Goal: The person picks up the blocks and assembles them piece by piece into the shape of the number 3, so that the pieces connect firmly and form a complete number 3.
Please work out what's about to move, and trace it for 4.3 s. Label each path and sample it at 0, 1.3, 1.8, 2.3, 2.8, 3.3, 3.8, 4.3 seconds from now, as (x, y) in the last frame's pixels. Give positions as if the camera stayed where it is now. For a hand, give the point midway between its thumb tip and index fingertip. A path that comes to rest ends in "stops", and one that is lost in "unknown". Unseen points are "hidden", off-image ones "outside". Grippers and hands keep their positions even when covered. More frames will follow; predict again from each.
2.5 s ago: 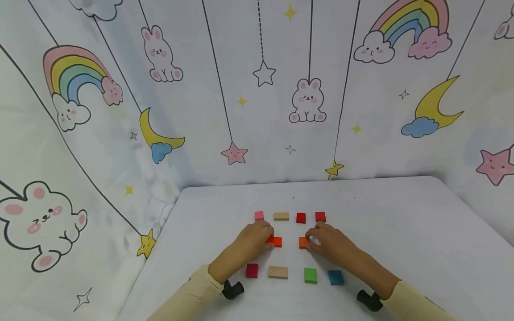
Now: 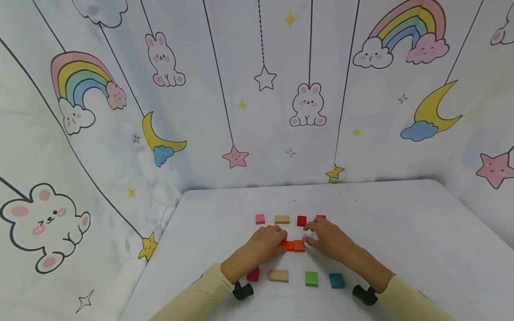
red square block: (321, 218) (320, 221) (317, 227) (310, 233) (305, 236) stops
right hand: (307, 239) (326, 222) (322, 228) (315, 233) (310, 237) (308, 238) (307, 239) (309, 233)

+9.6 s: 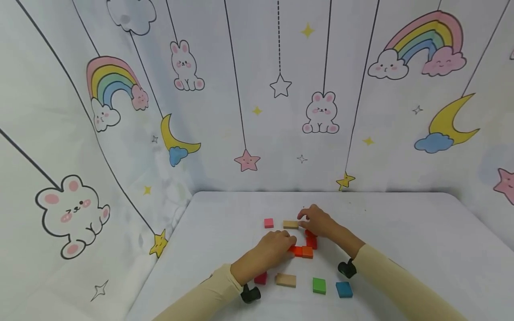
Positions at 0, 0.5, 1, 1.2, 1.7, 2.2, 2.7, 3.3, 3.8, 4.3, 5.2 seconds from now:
right hand: (301, 225) (295, 224) (295, 226) (296, 226) (297, 227) (300, 229) (302, 229) (300, 227) (288, 226) (276, 223) (271, 224)

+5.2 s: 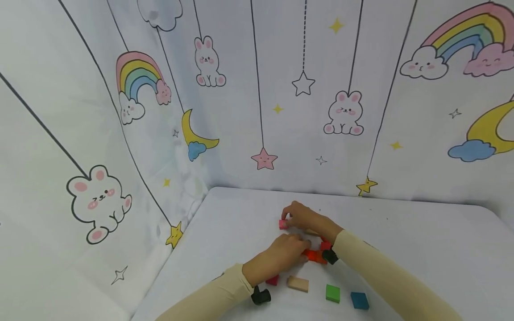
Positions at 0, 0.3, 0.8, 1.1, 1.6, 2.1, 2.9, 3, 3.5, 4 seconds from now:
pink square block: (284, 224) (288, 225) (295, 227) (296, 228) stops
right hand: (286, 225) (290, 226) (297, 228) (299, 229) (301, 230) (302, 230) (350, 265) (356, 273) (365, 299) (365, 306)

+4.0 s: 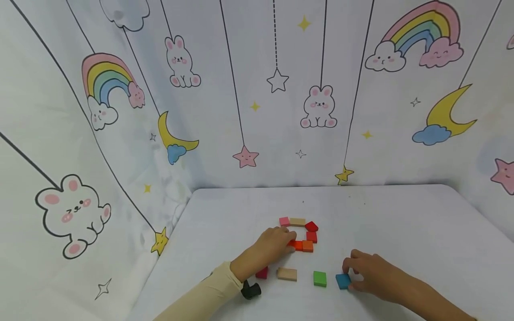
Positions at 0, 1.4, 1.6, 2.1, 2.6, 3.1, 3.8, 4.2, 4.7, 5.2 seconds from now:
blue square block: (344, 281) (318, 259) (316, 258) stops
right hand: (349, 285) (323, 263) (322, 263) (320, 262) (319, 262) (320, 260) (322, 282) (323, 282) stops

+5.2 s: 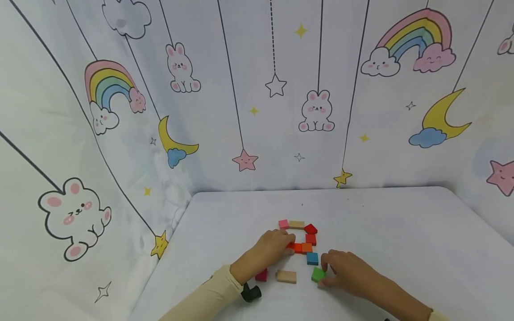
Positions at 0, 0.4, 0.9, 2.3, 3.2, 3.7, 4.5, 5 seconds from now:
plain wooden rectangular block: (287, 276) (287, 276) (287, 276) (286, 276) (287, 276) (294, 274) stops
right hand: (324, 282) (321, 280) (321, 279) (296, 282) (296, 282) (303, 281) (306, 283) (307, 283)

